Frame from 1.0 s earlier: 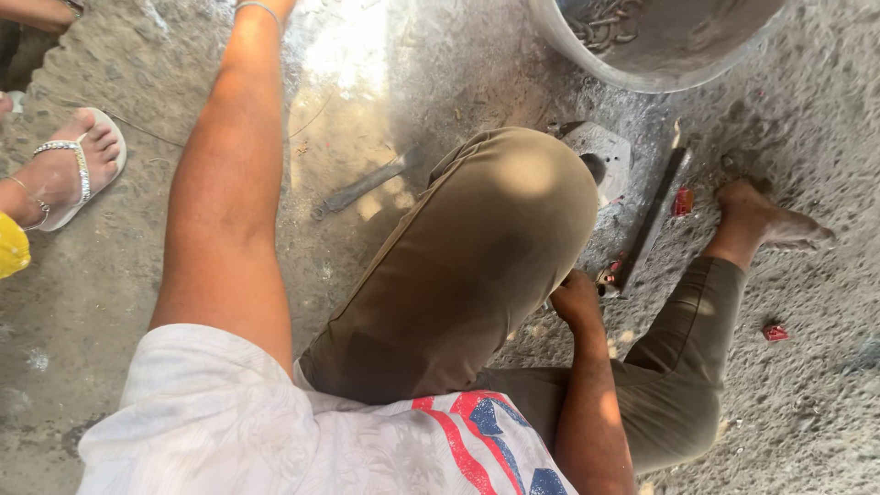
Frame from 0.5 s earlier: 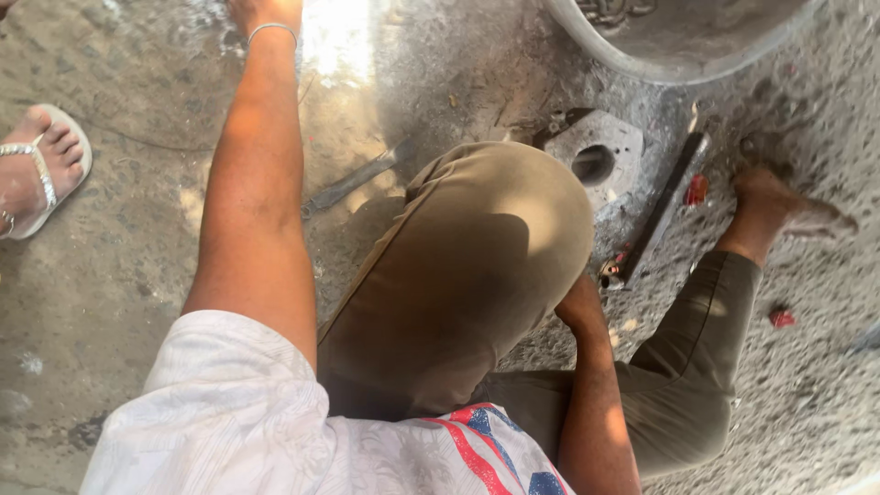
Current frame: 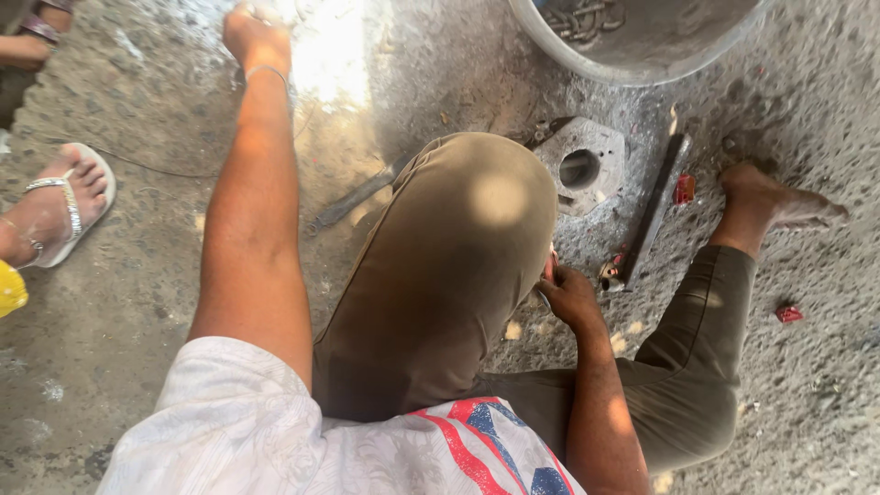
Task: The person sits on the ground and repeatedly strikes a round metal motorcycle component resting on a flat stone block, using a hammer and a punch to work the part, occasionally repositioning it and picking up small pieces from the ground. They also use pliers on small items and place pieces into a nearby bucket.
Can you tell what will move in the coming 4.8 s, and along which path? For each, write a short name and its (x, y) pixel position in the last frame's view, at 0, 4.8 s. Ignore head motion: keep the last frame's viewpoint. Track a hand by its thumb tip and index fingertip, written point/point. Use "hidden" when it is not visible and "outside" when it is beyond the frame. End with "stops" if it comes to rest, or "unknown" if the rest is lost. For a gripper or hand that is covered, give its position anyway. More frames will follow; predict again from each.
right hand: (538, 282)/(546, 286) (561, 255)/(562, 249)

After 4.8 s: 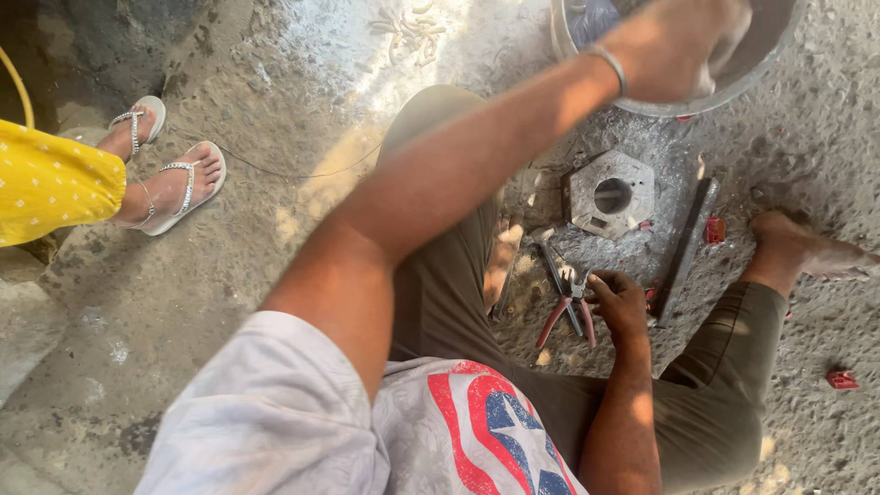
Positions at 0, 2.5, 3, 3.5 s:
right hand: (593, 278)/(594, 275) (586, 272)/(587, 271) (555, 289)/(564, 288) (540, 290)/(544, 285)

